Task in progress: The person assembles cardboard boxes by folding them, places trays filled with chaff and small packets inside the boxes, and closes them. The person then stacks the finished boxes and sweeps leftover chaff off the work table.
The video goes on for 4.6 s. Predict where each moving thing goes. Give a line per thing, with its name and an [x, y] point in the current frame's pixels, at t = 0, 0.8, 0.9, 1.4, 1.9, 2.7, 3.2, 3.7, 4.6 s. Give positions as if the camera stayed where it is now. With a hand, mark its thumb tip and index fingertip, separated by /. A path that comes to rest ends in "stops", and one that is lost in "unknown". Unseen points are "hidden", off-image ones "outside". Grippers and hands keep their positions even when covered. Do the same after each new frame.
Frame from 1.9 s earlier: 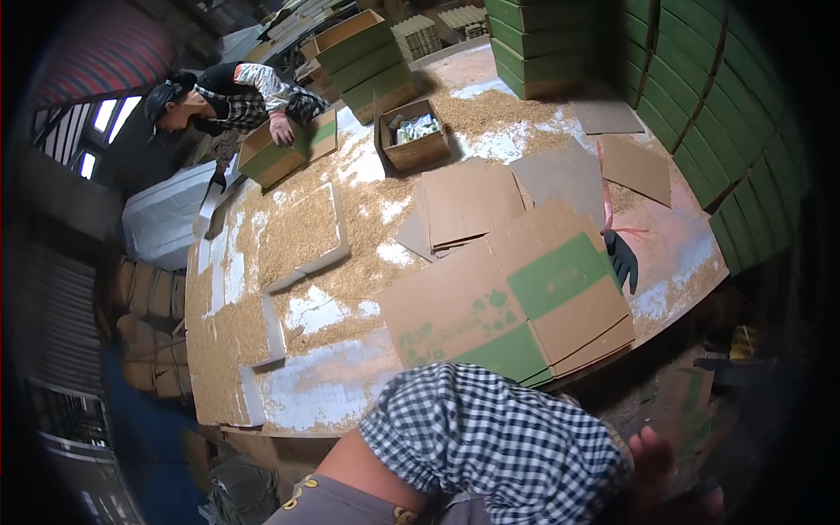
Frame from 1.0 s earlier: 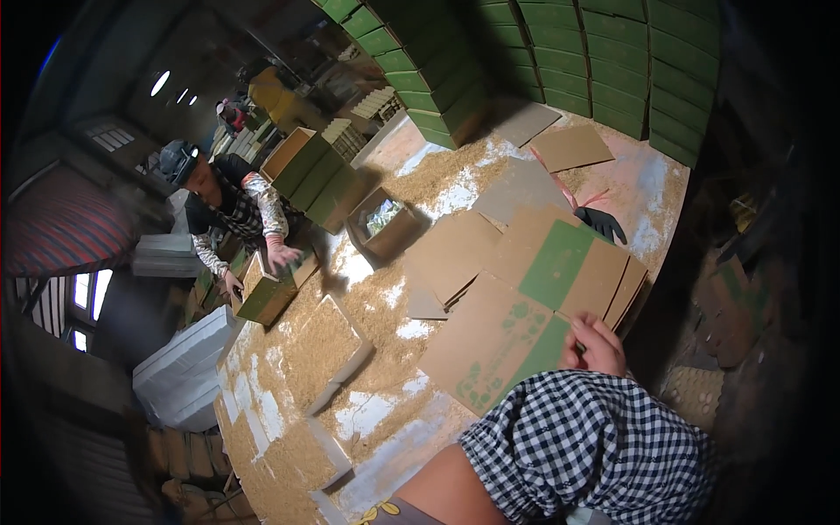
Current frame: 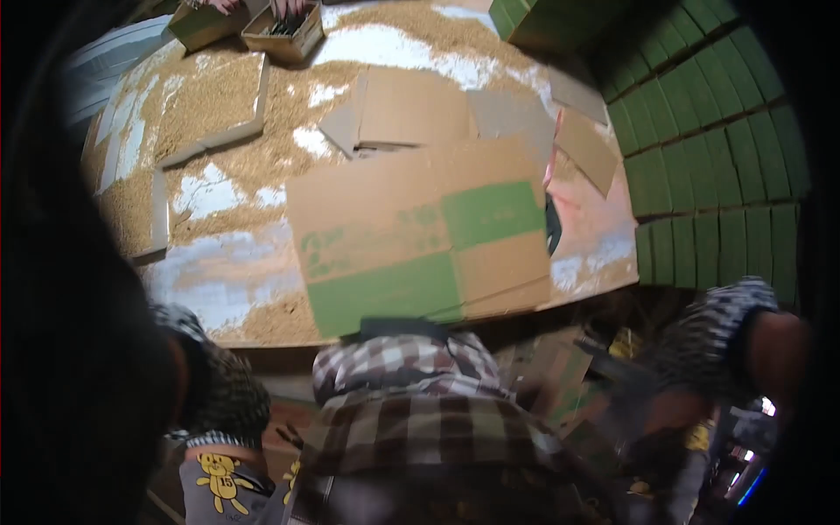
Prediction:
green and brown cardboard box: [420, 236] [420, 236] [420, 236] [420, 236] [420, 236] [420, 236] [420, 236] [420, 236] [471, 259]
right hand: [560, 268]/[544, 259] [582, 238]/[572, 238] [566, 232]/[548, 222] [501, 228]/[494, 221] [473, 202]/[468, 209] [487, 161]/[443, 168] [434, 134]/[423, 116] [492, 176]/[485, 152] [596, 158]/[604, 121]

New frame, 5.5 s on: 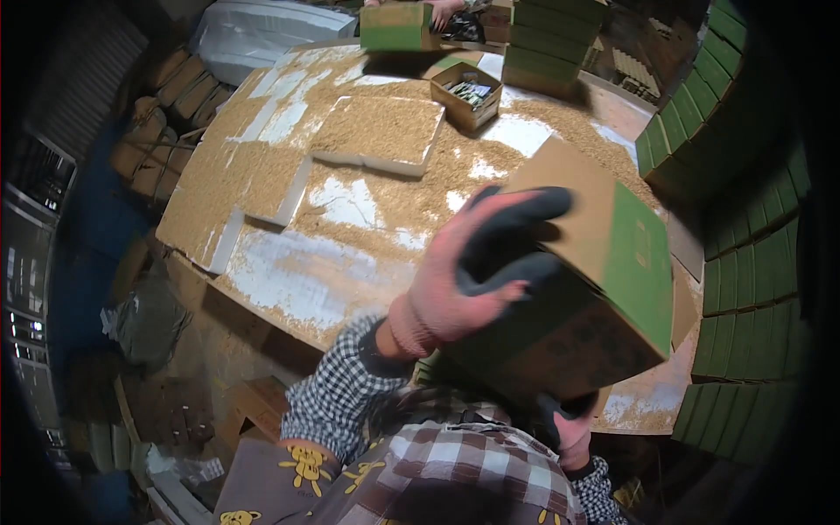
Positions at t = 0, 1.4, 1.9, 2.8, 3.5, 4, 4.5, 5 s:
green and brown cardboard box: [571, 289] [561, 287] [534, 308] [534, 318] [532, 364] [546, 273] [465, 310] [577, 295]
white foam tray of chaff: [273, 186] [282, 263] [329, 263] [318, 248] [539, 260] [521, 294] stops
brown cardboard sheet: [666, 301] [666, 301] [666, 301] [666, 301] [666, 301] [659, 295] [534, 191] [534, 191]
grey cardboard sheet: [674, 242] [674, 242] [674, 242] [674, 242] [674, 242] [674, 242] [674, 241] [587, 222]
left hand: [521, 302]/[520, 256] [318, 286]/[298, 264] [336, 267]/[315, 239] [259, 285]/[258, 259] [437, 267]/[452, 241] [453, 270]/[452, 235] [394, 303]/[375, 290] [513, 215]/[543, 144]
right hand: [551, 406]/[600, 355] [646, 318]/[642, 281] [622, 332]/[622, 295] [600, 340]/[614, 300] [567, 328]/[599, 256] [651, 285]/[669, 296] [639, 245]/[658, 238] [641, 240]/[630, 207]

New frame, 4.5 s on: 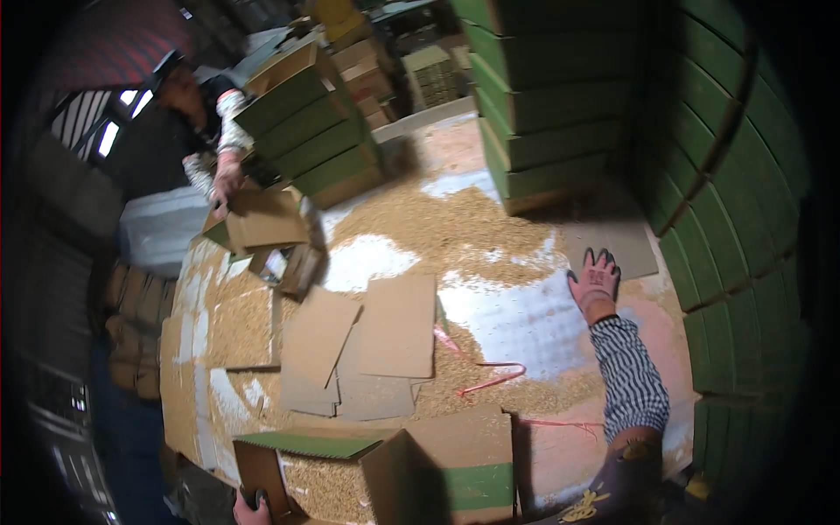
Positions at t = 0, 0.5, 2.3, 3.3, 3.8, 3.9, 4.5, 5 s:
green and brown cardboard box: [335, 479] outside [394, 450] [632, 379] [602, 430] stops
green and brown cardboard box: [459, 466] [459, 466] [459, 466] [459, 466] [400, 468] [327, 522] outside outside
grey cardboard sheet: [612, 247] [301, 448] [553, 522] stops
left hand: [261, 494]/[251, 485] [231, 467]/[169, 455] [304, 447]/[329, 438] [598, 377]/[581, 361] [353, 506]/[355, 465] [304, 470]/[283, 439] [256, 518]/[261, 496] outside/[294, 501]
right hand: [566, 279]/[591, 251] [396, 438]/[352, 410] [594, 405]/[626, 408] [530, 462]/[528, 442] [533, 451]/[538, 435] [532, 493]/[537, 472] outside/[461, 517] [404, 484]/[406, 471]

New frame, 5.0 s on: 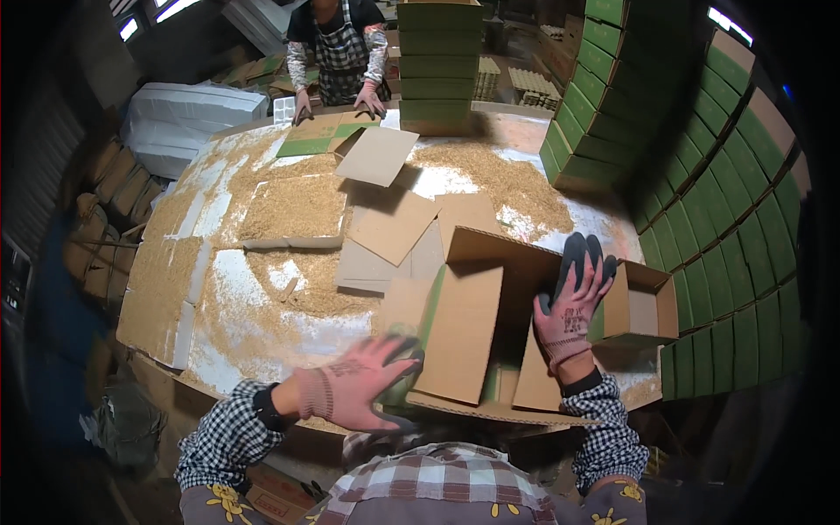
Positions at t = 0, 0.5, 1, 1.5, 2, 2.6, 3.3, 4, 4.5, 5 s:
green and brown cardboard box: [499, 335] [494, 348] [448, 323] [466, 328] [502, 340] [489, 321] [468, 358] stops
white foam tray of chaff: [269, 213] [269, 213] [269, 213] [261, 220] [297, 310] [315, 335] [451, 298] [446, 334] stops
white foam tray of chaff: [319, 210] [319, 210] [319, 210] [319, 210] [319, 210] [319, 210] [319, 210] [319, 210] [311, 208] [295, 216]
left hand: [395, 396]/[418, 340] [435, 343]/[430, 312] [483, 385]/[510, 360] [287, 266]/[278, 247] [295, 316]/[286, 304] [271, 336]/[276, 323] [385, 309]/[390, 275] [364, 185]/[376, 190] [344, 238]/[341, 221] [353, 150]/[351, 151]
right hand: [541, 297]/[567, 260] [524, 411]/[550, 330] [571, 356]/[582, 322] [534, 362]/[557, 342] [578, 379]/[581, 345] [567, 338]/[562, 303] [541, 351]/[557, 307] [519, 249]/[534, 215] [403, 171]/[434, 173] [361, 157]/[378, 141]

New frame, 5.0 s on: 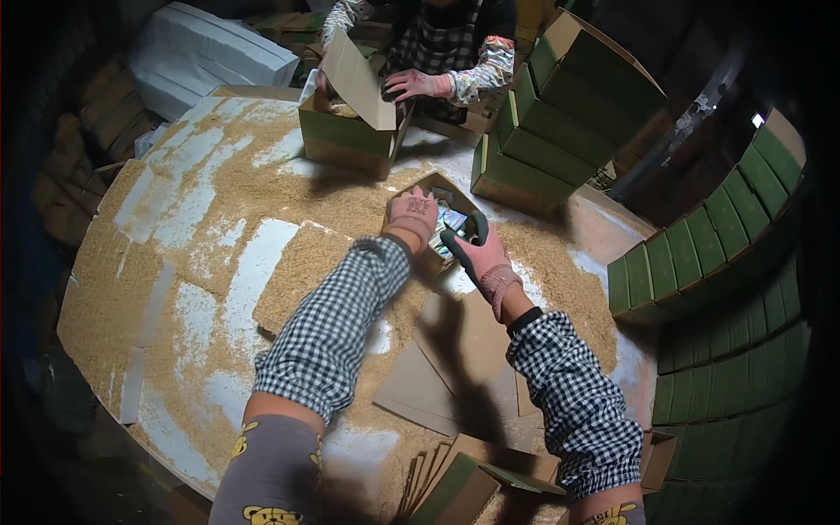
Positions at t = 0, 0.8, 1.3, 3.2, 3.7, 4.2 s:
green and brown cardboard box: [492, 492] [492, 492] [479, 487] [665, 464] stops
green and brown cardboard box: [447, 492] [447, 492] [447, 492] [517, 515] outside outside
grey-brown cardboard sheet: hidden [475, 339] outside [673, 472] stops
left hand: [427, 205]/[423, 203] [433, 347]/[419, 317] outside outside/[539, 509] outside outside
right hand: [447, 235]/[473, 213] outside/[587, 508] [573, 522]/[583, 504] [597, 503]/[601, 489] [662, 517]/[676, 482] [620, 515]/[659, 482]

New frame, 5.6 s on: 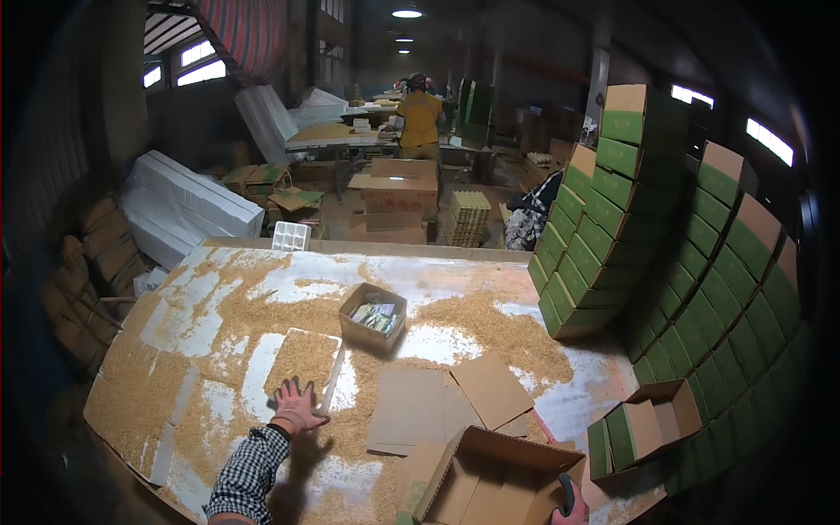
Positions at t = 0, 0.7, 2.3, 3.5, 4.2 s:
green and brown cardboard box: [503, 483] [517, 474] [483, 487] [493, 487] [493, 487]
white foam tray of chaff: [304, 371] [326, 506] [484, 490] stops
brown cardboard sheet: [492, 390] [492, 390] [492, 390] [603, 388] [629, 398]
small brown box of packets: [373, 318] [373, 318] [373, 318] [296, 378] [304, 384]
left hand: [332, 419]/[317, 387] [288, 468]/[269, 459] [437, 505]/[413, 493] [294, 371]/[291, 373] [300, 373]/[298, 362]
right hand: [558, 514]/[571, 482] [575, 497]/[574, 473] [559, 404]/[557, 390] [641, 429]/[645, 419] [648, 447]/[654, 435]

